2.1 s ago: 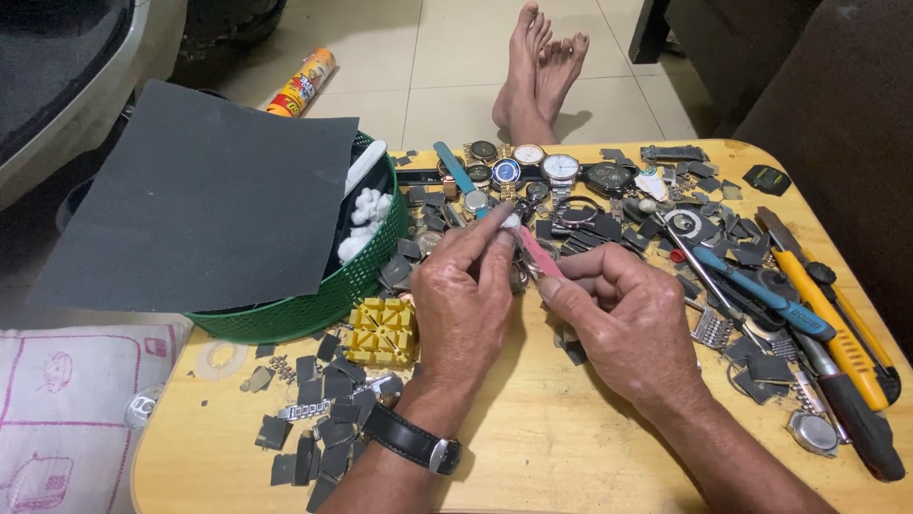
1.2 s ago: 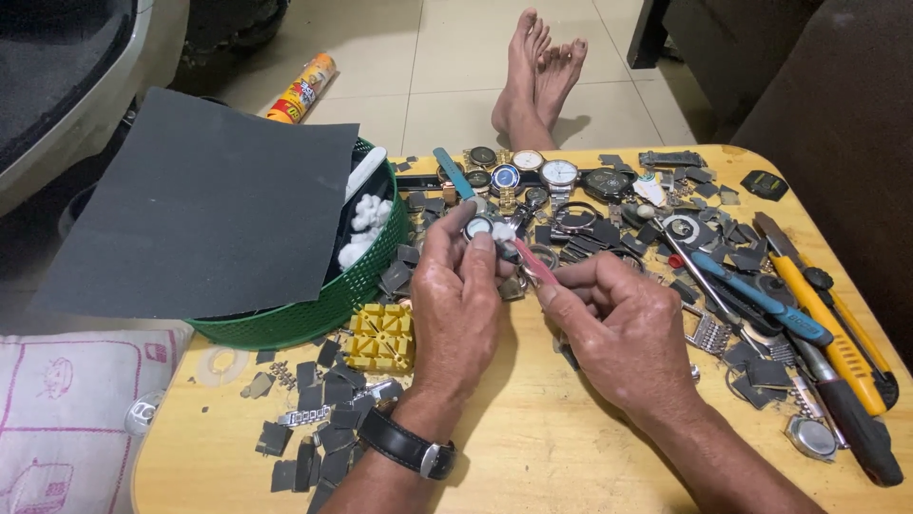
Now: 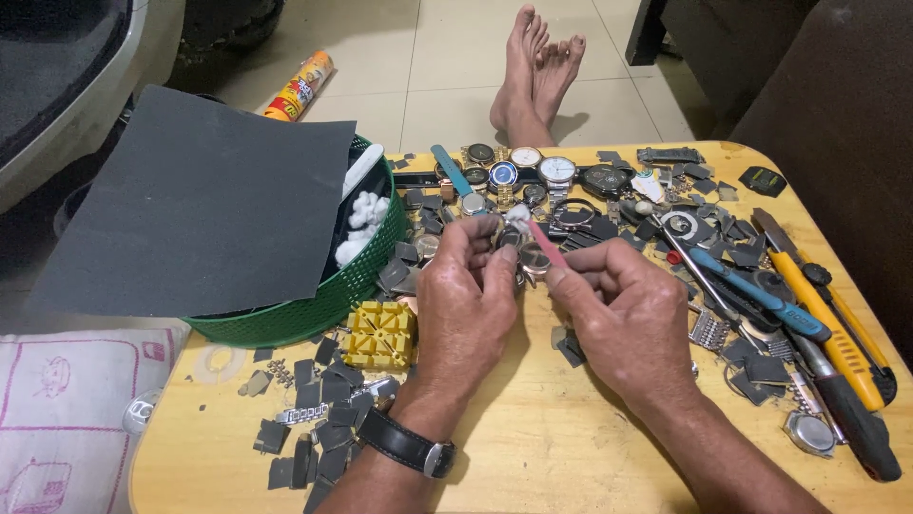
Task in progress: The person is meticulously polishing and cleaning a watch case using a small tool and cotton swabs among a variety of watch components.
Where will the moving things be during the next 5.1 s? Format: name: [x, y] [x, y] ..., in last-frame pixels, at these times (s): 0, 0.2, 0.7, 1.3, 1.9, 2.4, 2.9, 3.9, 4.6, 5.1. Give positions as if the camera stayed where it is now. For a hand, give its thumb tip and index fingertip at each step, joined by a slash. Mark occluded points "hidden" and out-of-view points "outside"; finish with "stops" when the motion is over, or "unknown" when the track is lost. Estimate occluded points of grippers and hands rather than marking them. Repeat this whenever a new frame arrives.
pink tweezers: [546, 246] [544, 251] [545, 252] [541, 255] [538, 266] [525, 264] [531, 259] [576, 235] [589, 229] [593, 228]
white cotton wad: [518, 214] [514, 218] [517, 217] [509, 217] [485, 225] [492, 237] [496, 230] [551, 200] [562, 191] [569, 191]
small silver-rimmed watch: [506, 237] [503, 236] [508, 237] [502, 236] hidden hidden hidden [538, 128] [579, 150] [579, 150]
left hand: [509, 256]/[496, 221] [509, 255]/[499, 223] [522, 257]/[510, 231] [491, 226]/[504, 212] [473, 220]/[502, 233] [478, 231]/[512, 256] [481, 228]/[510, 241] [535, 140]/[535, 138] [553, 112]/[563, 114] [526, 193]/[515, 195]
right hand: [560, 280]/[565, 273] [554, 287]/[560, 278] [555, 286]/[558, 280] [552, 289]/[558, 278] [547, 294]/[551, 281] [548, 298]/[541, 287] [549, 290]/[549, 284] [585, 269]/[591, 262] [593, 263]/[601, 255] [596, 260]/[603, 256]

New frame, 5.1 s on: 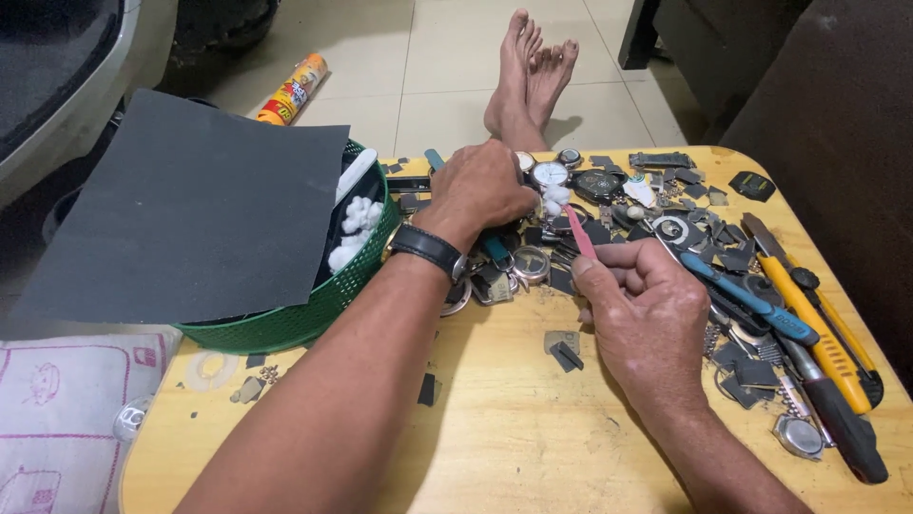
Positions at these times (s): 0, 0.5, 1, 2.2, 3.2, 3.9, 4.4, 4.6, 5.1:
pink tweezers: [581, 236] [595, 226] [572, 238] [560, 251] [561, 252] [556, 252] [555, 252] [559, 254] [563, 247]
white cotton wad: [556, 198] [575, 185] [545, 201] [531, 217] [533, 221] [525, 221] [531, 220] [533, 222] [540, 213]
small black-dial watch with dark metal band: hidden [536, 155] hidden [518, 220] [521, 219] [521, 218] [521, 217] [519, 213] [529, 228]
left hand: [515, 199]/[504, 201] [536, 159]/[521, 173] [532, 221]/[537, 196] [509, 241]/[525, 187] [519, 238]/[510, 189] [520, 234]/[531, 206] [522, 242]/[523, 187] [515, 242]/[511, 198] [523, 248]/[515, 191]
right hand: [583, 268]/[590, 263] [594, 260]/[604, 254] [580, 271]/[586, 267] [571, 286]/[576, 280] [572, 289]/[577, 282] [563, 289]/[569, 276] [565, 286]/[571, 279] [569, 288]/[574, 281] [570, 281]/[578, 273]

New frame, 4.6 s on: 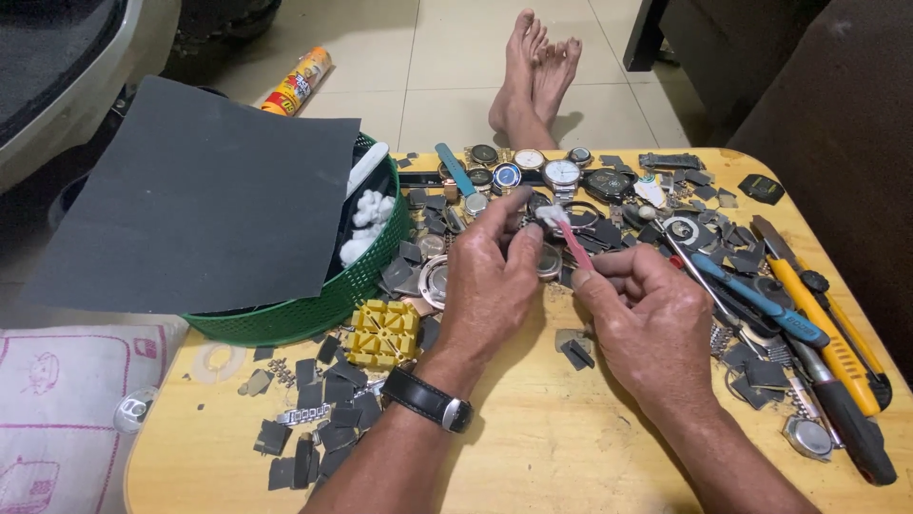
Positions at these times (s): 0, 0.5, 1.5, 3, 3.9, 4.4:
left hand: [533, 235]/[529, 191] [542, 241]/[533, 184] [544, 229]/[550, 194] [542, 231]/[542, 198] [548, 230]/[547, 194] [540, 235]/[531, 191]

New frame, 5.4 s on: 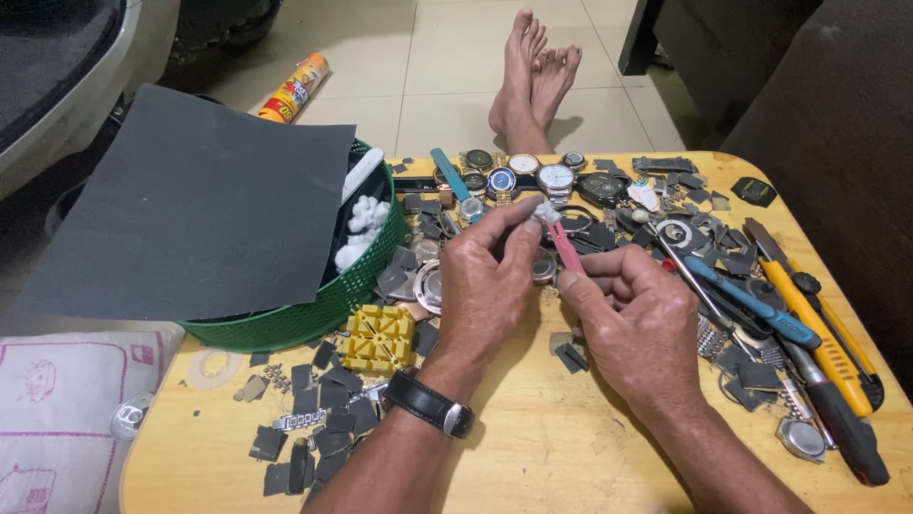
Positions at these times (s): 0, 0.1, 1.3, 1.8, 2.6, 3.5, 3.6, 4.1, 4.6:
left hand: [536, 231]/[540, 199] [536, 232]/[539, 200] [519, 235]/[513, 192] [524, 231]/[512, 193] [523, 234]/[513, 187] [537, 229]/[544, 203] [533, 227]/[540, 204] stops

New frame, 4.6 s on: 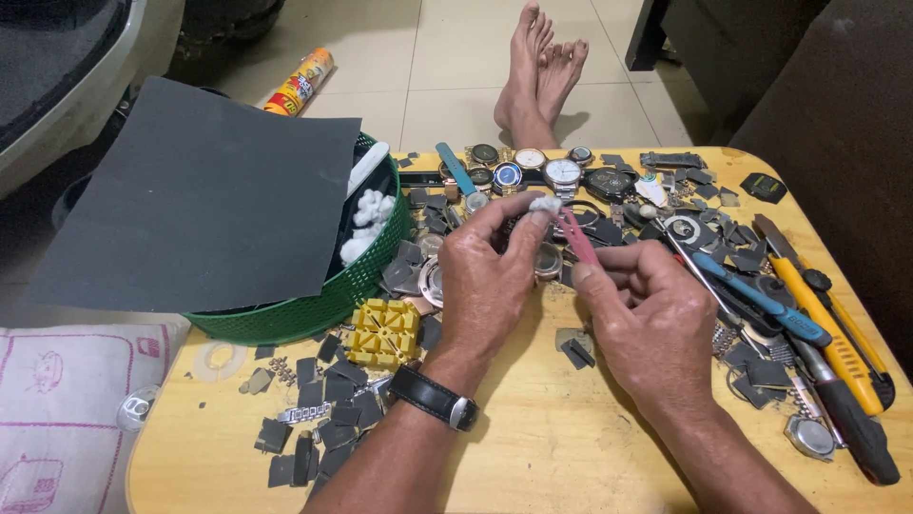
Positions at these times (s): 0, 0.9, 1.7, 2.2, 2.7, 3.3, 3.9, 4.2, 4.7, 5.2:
white cotton wad: [546, 206] [548, 211] [551, 214] [558, 204] [559, 202] [540, 213] [559, 202] [565, 196] [555, 203] [556, 201]
small black-dial watch with dark metal band: hidden [535, 202] [537, 208] [538, 214] [549, 219] [534, 224] [537, 206] [543, 206] [549, 221] [547, 221]
left hand: [545, 225]/[541, 198] [541, 234]/[527, 171] [539, 242]/[521, 189] [541, 240]/[519, 188] [546, 249]/[535, 186] [532, 240]/[521, 180] [547, 224]/[531, 187] [538, 227]/[532, 189] [552, 243]/[548, 213] [552, 241]/[546, 212]

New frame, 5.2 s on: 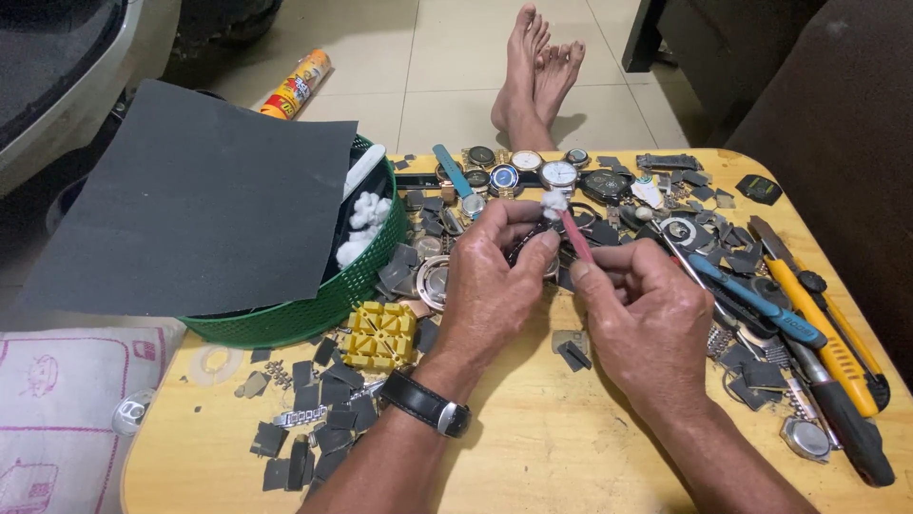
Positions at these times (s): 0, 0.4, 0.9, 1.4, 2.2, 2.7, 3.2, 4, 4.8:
pink tweezers: [576, 237] [578, 242] [569, 242] [578, 242] [583, 234] [590, 234] [594, 230] [593, 229] [575, 233]
white cotton wad: [553, 203] [555, 203] [546, 205] [544, 204] [556, 199] [566, 196] [569, 193] [565, 191] [551, 199]
small black-dial watch with dark metal band: [545, 223] [537, 205] hidden hidden [550, 214] [546, 206] [545, 204] [558, 215] [549, 222]
left hand: [550, 243]/[544, 214] [535, 228]/[525, 193] [545, 233]/[548, 193] [543, 227]/[545, 197] [550, 249]/[536, 198] [544, 241]/[532, 198] [546, 239]/[539, 195] [550, 247]/[556, 214] [555, 249]/[548, 214]
right hand: [584, 271]/[591, 266] [586, 276]/[593, 270] [578, 275]/[584, 268] [583, 274]/[591, 264] [590, 268]/[597, 262] [595, 269]/[604, 264] [597, 264]/[609, 259] [595, 264]/[607, 257] [584, 266]/[590, 262]

